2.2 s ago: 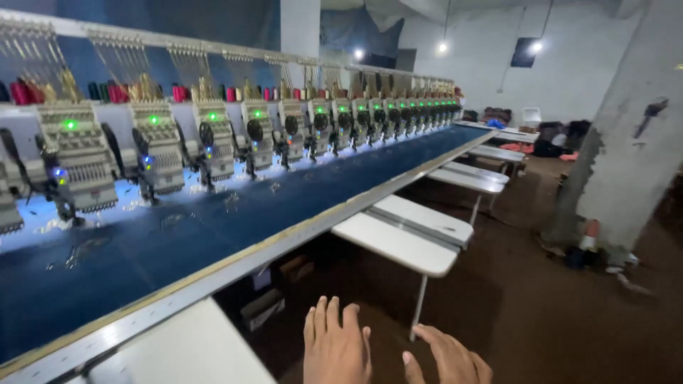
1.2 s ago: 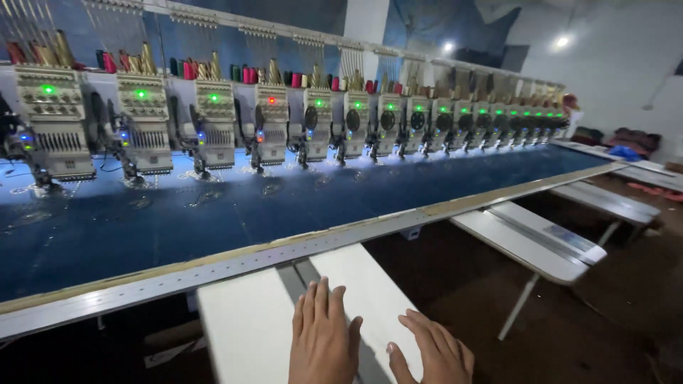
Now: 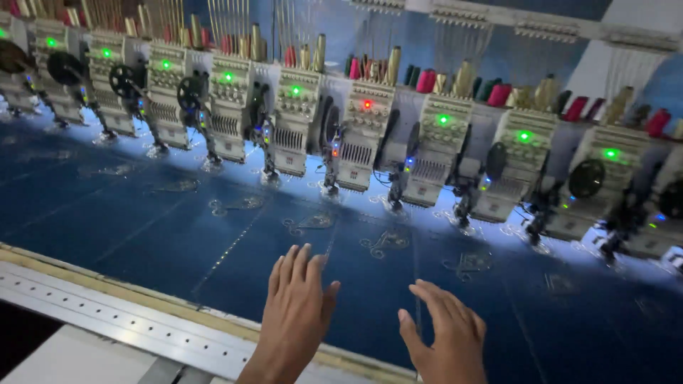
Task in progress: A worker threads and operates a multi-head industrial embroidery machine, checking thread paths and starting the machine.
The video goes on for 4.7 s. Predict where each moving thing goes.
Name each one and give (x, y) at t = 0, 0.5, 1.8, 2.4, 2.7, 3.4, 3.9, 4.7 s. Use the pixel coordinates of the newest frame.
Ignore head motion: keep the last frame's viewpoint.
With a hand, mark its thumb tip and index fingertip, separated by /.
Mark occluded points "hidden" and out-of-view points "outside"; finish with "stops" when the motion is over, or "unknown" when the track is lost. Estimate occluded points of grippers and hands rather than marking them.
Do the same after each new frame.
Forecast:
left hand: (337, 282)/(324, 260) (354, 203)/(347, 217) (342, 185)/(344, 184) (339, 178)/(340, 178) (338, 176)/(340, 179) (340, 180)/(341, 180) (341, 179)/(340, 180) (335, 186)/(334, 189)
right hand: (401, 310)/(407, 286) (376, 209)/(374, 210) (346, 191)/(339, 173) (344, 172)/(343, 173) (343, 171)/(342, 171) (344, 170)/(344, 171) (342, 173)/(342, 173) (339, 187)/(337, 186)

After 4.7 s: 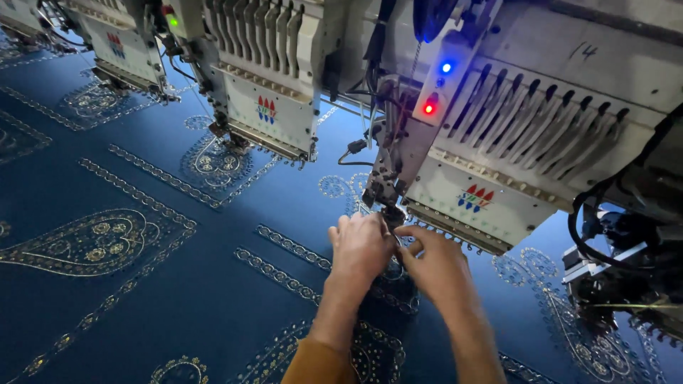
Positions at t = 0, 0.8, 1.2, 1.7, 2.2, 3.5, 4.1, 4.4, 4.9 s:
thin embroidery thread: (393, 235) (407, 227) (406, 227) (406, 226) (406, 227) (408, 227) (405, 231) (404, 248) (393, 249)
left hand: (389, 233)/(383, 239) (394, 227)/(408, 216) (393, 226)/(408, 213) (393, 227)/(406, 214) (393, 228)/(406, 216) (396, 235)/(405, 225) (396, 236)/(405, 224) (410, 222)/(411, 227) (397, 250)/(393, 246)
right hand: (402, 249)/(395, 235) (411, 228)/(410, 229) (412, 228)/(413, 228) (412, 228)/(412, 228) (412, 230)/(415, 229) (415, 229)/(416, 232) (413, 234)/(412, 233) (391, 276)/(400, 283) (384, 279)/(394, 221)

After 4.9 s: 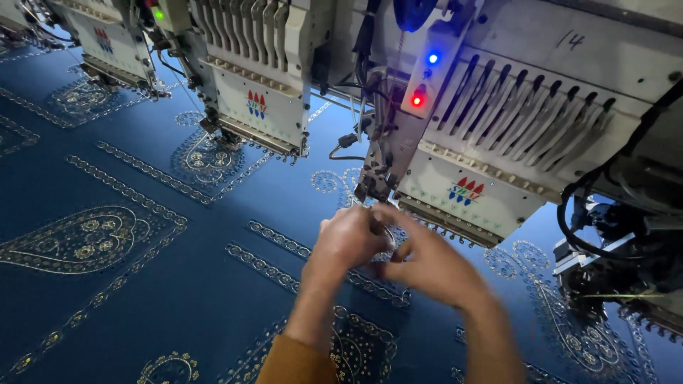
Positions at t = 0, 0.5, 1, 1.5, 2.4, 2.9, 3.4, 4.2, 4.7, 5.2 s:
thin embroidery thread: (382, 240) (367, 240) (383, 225) (390, 223) (390, 229) (396, 223) (398, 222) (397, 223) (392, 229) (390, 231)
left hand: (386, 241)/(383, 237) (360, 241)/(369, 237) (371, 218)/(377, 219) (383, 211)/(385, 246) (380, 219)/(381, 222) (376, 210)/(377, 210) (384, 225)/(395, 211) (385, 228)/(396, 209) (379, 202)/(374, 222) (384, 219)/(379, 224)
right hand: (372, 270)/(382, 212) (356, 254)/(352, 255) (397, 233)/(392, 235) (398, 232)/(392, 231) (400, 234)/(393, 235) (403, 225)/(403, 228) (406, 224)/(404, 226) (404, 223)/(405, 226) (402, 233)/(399, 232) (403, 235)/(395, 231)

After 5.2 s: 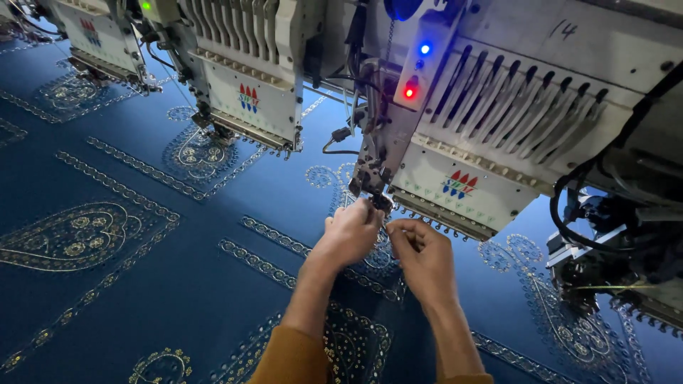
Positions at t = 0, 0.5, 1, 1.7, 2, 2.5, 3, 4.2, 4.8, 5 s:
thin embroidery thread: (385, 225) (385, 224) (388, 221) (394, 218) (394, 217) (394, 218) (393, 217) (395, 214) stops
left hand: (379, 213)/(374, 218) (380, 210)/(374, 218) (368, 201)/(368, 210) (382, 217)/(392, 204) (382, 218)/(392, 203) (382, 219)/(392, 203) (382, 219)/(393, 204) (381, 224)/(390, 209) (385, 212)/(392, 206) (388, 218)/(390, 211)
right hand: (397, 229)/(390, 225) (395, 226)/(388, 222) (402, 224)/(395, 223) (402, 219)/(403, 220) (402, 221)/(402, 221) (402, 222)/(402, 221) (402, 220)/(404, 219) (403, 216)/(405, 216) (405, 216)/(404, 218) (409, 215)/(409, 212)

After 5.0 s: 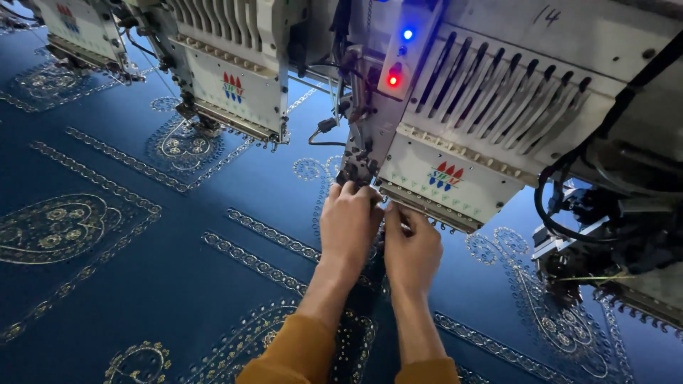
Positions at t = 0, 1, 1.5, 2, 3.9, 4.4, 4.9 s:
thin embroidery thread: (384, 203) (313, 207) (325, 206) (333, 207) hidden hidden hidden
left hand: (376, 210)/(378, 202) (226, 205)/(225, 201) (261, 204)/(262, 203) (263, 209)/(262, 211) (394, 337)/(422, 364) unknown
right hand: (395, 206)/(396, 203) (387, 236)/(382, 213) (380, 233)/(371, 209) (392, 222)/(386, 207) (462, 274)/(376, 370) unknown

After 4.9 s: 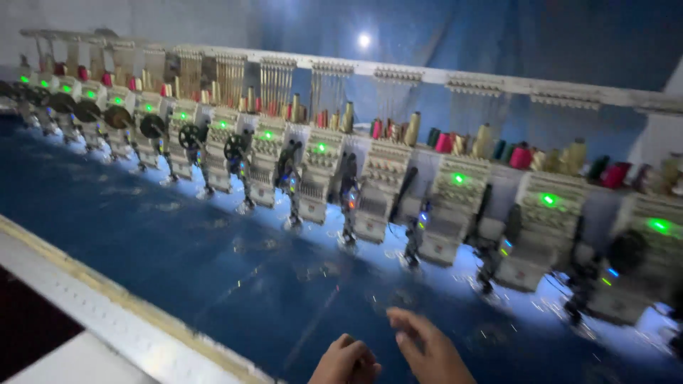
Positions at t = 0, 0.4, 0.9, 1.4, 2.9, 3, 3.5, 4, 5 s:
left hand: (380, 364)/(373, 367) outside outside outside outside outside outside outside (181, 277)/(191, 252)
right hand: (400, 333)/(389, 313) outside/(368, 359) outside outside outside outside outside outside/(118, 378) (211, 294)/(234, 278)

